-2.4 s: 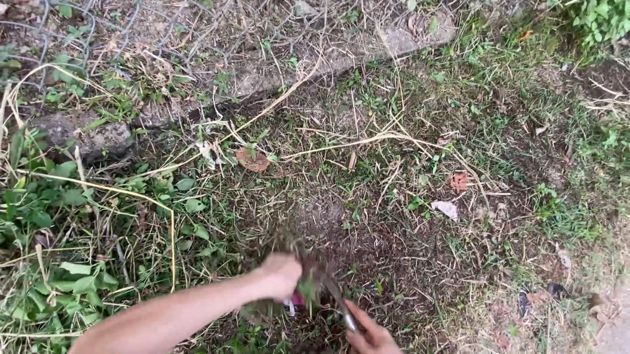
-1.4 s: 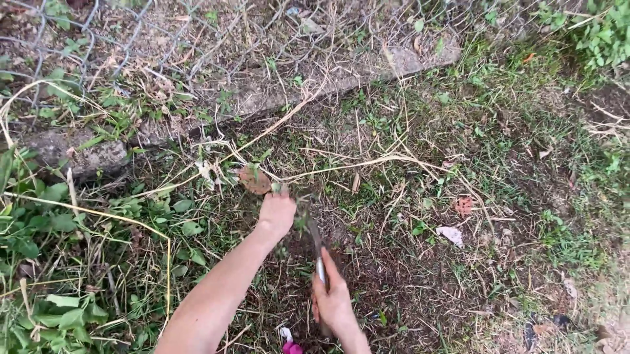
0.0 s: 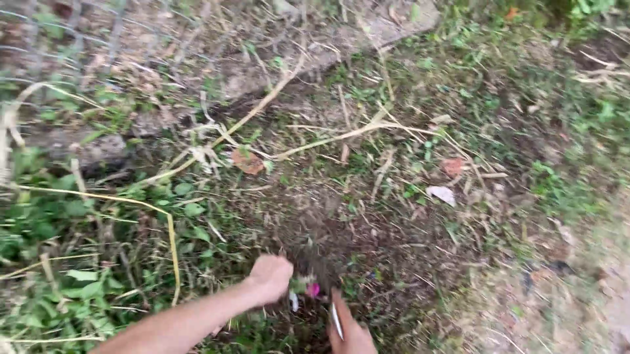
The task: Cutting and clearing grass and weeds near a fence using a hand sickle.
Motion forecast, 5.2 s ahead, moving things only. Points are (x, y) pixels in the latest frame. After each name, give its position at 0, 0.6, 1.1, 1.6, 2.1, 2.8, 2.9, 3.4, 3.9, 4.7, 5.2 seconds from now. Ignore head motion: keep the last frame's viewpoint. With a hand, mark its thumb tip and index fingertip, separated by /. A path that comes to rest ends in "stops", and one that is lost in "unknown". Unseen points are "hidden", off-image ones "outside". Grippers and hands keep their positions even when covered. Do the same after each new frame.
curved hand sickle: (332, 300) (294, 241) (282, 286) (305, 257) (302, 261) (315, 275) (363, 279) (333, 271) (380, 269) (330, 308) (305, 262)
clump of leafy weeds and roots: (285, 283) (265, 199) (253, 239) (278, 223) (275, 215) (266, 218) (266, 221) (289, 239) (261, 340) (276, 271) (256, 263)
left hand: (275, 276)/(277, 280) (268, 206)/(269, 192) (247, 238)/(246, 233) (278, 219)/(278, 208) (270, 215)/(268, 215) (257, 209)/(263, 202) (258, 218)/(267, 211) (284, 252)/(282, 240) (255, 333)/(260, 328) (263, 269)/(263, 276) (248, 255)/(257, 234)
right hand: (333, 325)/(334, 295) (289, 265)/(301, 237) (286, 315)/(291, 285) (302, 279)/(312, 253) (296, 289)/(306, 263) (322, 300)/(327, 272) (355, 314)/(365, 286) (335, 300)/(335, 267) (378, 305)/(382, 274) (337, 333)/(334, 300) (306, 294)/(311, 260)

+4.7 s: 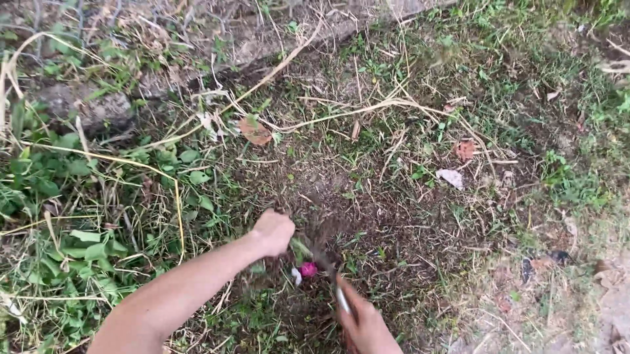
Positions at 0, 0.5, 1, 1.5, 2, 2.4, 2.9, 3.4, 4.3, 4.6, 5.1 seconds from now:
curved hand sickle: (335, 282) (315, 235) (307, 244) (340, 235) (341, 247) (381, 257) (341, 252) (340, 278) (281, 230) (292, 283) (353, 236)
clump of leafy weeds and roots: (282, 241) (264, 230) (267, 214) (295, 239) (296, 222) (287, 313) (289, 235) (279, 266) (244, 202) (233, 296) (16, 165)
bent yellow stalk: (153, 168) (153, 168) (153, 168) (153, 168) (153, 168) (153, 168) (153, 168) (153, 168) (153, 168) (153, 168) (76, 106)
bright pink petal: (308, 268) (308, 268) (308, 268) (308, 268) (308, 268) (312, 263) (309, 264) (306, 264) (311, 257) stops
left hand: (270, 238)/(269, 244) (256, 222)/(266, 202) (262, 211)/(260, 211) (292, 231)/(299, 213) (290, 221)/(288, 215) (280, 292)/(282, 295) (276, 227)/(277, 215) (272, 260)/(266, 258) (243, 194)/(239, 192) (207, 296)/(205, 294) (35, 172)/(26, 150)
right hand: (340, 306)/(339, 275) (314, 266)/(321, 234) (303, 276)/(312, 246) (342, 267)/(347, 235) (343, 276)/(345, 245) (383, 292)/(382, 256) (338, 283)/(342, 251) (348, 302)/(349, 270) (278, 258)/(286, 230) (296, 311)/(300, 281) (343, 266)/(359, 238)

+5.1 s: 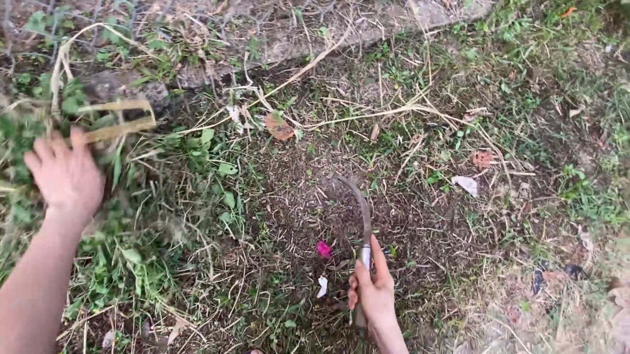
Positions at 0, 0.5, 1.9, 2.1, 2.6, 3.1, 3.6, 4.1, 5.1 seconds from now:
curved hand sickle: (367, 236) (358, 236) (309, 247) (313, 256) (428, 243) (376, 261) (411, 263) (400, 219) (404, 235)
bent yellow stalk: (123, 106) (174, 106) (174, 106) (174, 106) (174, 106) (174, 106) (174, 106) hidden hidden
left hand: (84, 163)/(78, 144) (239, 214)/(226, 212) (259, 248)/(255, 235) (257, 246)/(254, 239) (277, 225)/(285, 224) (327, 218)/(338, 204) (339, 252)/(344, 253) (375, 185)/(381, 174) (321, 194)/(325, 190)
right hand: (356, 264)/(373, 239) (350, 269)/(364, 241) (317, 276)/(313, 244) (320, 280)/(315, 249) (420, 278)/(421, 248) (370, 289)/(379, 263) (400, 290)/(404, 265) (389, 237)/(405, 219) (384, 259)/(402, 240)

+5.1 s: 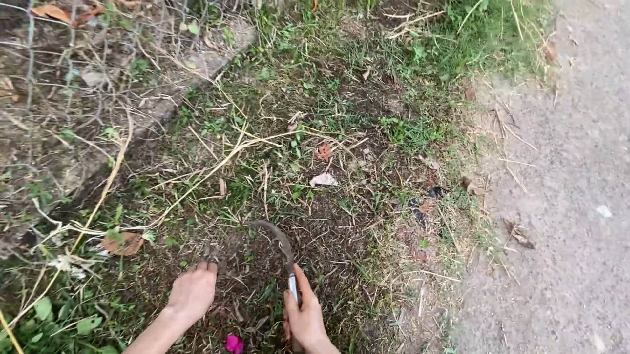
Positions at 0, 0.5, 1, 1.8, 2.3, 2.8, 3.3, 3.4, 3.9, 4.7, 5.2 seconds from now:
curved hand sickle: (290, 265) (286, 278) (299, 181) (419, 181) (413, 239) (416, 249) (501, 246) (504, 252) (459, 209) (471, 256) (446, 263)
bunch of long stringy grass: hidden hidden hidden hidden hidden hidden (463, 241) (456, 247) (413, 185) (360, 166) (409, 220)
black cloth scrap: (426, 203) (426, 203) (426, 203) (426, 203) (426, 203) (426, 203) (426, 203) (426, 203) (426, 203) (440, 216) (431, 221)
left hand: (201, 279)/(205, 272) (188, 248)/(185, 250) (100, 253)/(102, 237) (357, 227)/(362, 221) (366, 221)/(360, 211) (358, 222)/(354, 221) (450, 243)/(475, 222) (451, 244)/(467, 227) (412, 190)/(397, 196) (355, 172)/(352, 176) (398, 224)/(419, 196)
right hand: (285, 299)/(293, 270) (294, 309)/(288, 272) (325, 202)/(303, 172) (427, 203)/(423, 181) (420, 259)/(416, 234) (427, 276)/(423, 251) (491, 261)/(501, 248) (497, 269)/(509, 260) (459, 227)/(464, 210) (471, 271)/(478, 251) (448, 281)/(449, 264)

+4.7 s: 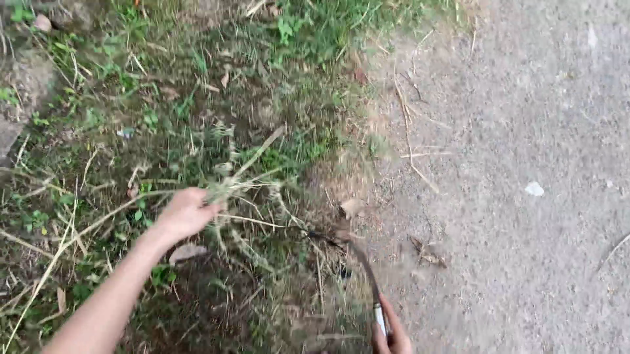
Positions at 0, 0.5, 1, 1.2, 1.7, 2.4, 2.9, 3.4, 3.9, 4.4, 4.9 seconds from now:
curved hand sickle: (375, 293) (357, 288) (334, 273) (336, 277) (341, 293) (361, 254) (383, 311) (384, 303) (344, 225) (328, 240) (311, 202)
bunch of long stringy grass: (231, 192) (307, 248) (283, 224) (231, 199) (247, 185) (231, 192) (199, 236) (106, 196) (288, 245) (271, 199) (255, 193)
black cloth scrap: (333, 251) (336, 243) (320, 253) (328, 252) (336, 251) (324, 269) (325, 264) (331, 274) (317, 282) stops
left hand: (221, 206)/(224, 208) (295, 253)/(319, 211) (261, 230)/(269, 224) (201, 201)/(207, 197) (258, 197)/(256, 191) (230, 201)/(237, 201) (192, 223)/(198, 225) (106, 188)/(118, 185) (292, 239)/(308, 211) (280, 195)/(276, 195) (267, 185)/(283, 158)
right hand: (375, 311)/(380, 290) (356, 316)/(361, 287) (339, 297)/(337, 265) (337, 307)/(339, 277) (340, 324)/(344, 298) (363, 288)/(365, 249) (401, 352)/(393, 321) (406, 340)/(395, 314) (343, 252)/(351, 227) (330, 266)/(334, 241) (312, 225)/(317, 200)

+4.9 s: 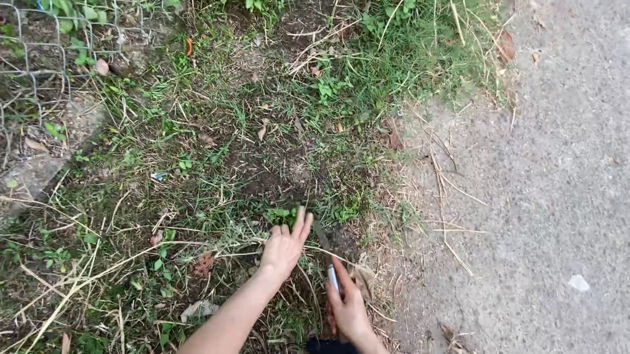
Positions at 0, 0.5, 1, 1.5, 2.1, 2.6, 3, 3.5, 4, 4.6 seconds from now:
curved hand sickle: (330, 261) (331, 311) (316, 258) (344, 267) (376, 277) (356, 290) (366, 263) (352, 287) (382, 309) (366, 306)
bunch of long stringy grass: (276, 246) (268, 270) (252, 228) (241, 211) (315, 231) (303, 231) (289, 250) (299, 261) (244, 317) (276, 288)
left hand: (287, 239)/(306, 213) (267, 262)/(270, 257) (268, 218)/(267, 205) (231, 210)/(234, 205) (316, 222)/(316, 207) (303, 221)/(306, 217) (276, 246)/(281, 228) (304, 252)/(299, 245) (230, 322)/(241, 309) (277, 282)/(276, 268)
right hand: (329, 286)/(336, 259) (338, 322)/(335, 309) (316, 280)/(319, 250) unknown

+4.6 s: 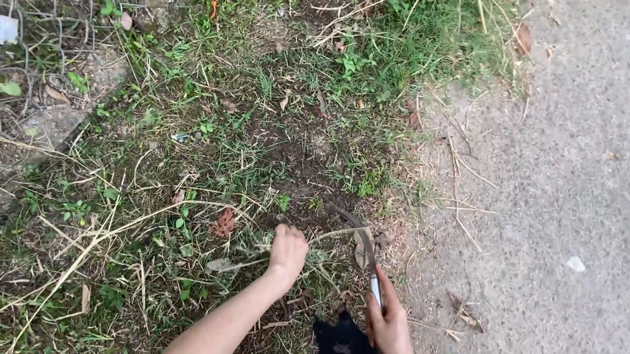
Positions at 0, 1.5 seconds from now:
curved hand sickle: (373, 267) (355, 281)
bunch of long stringy grass: (285, 250) (300, 228)
left hand: (286, 244)/(285, 232) (297, 219)/(297, 215)
right hand: (365, 299)/(376, 271) (357, 301)/(362, 273)

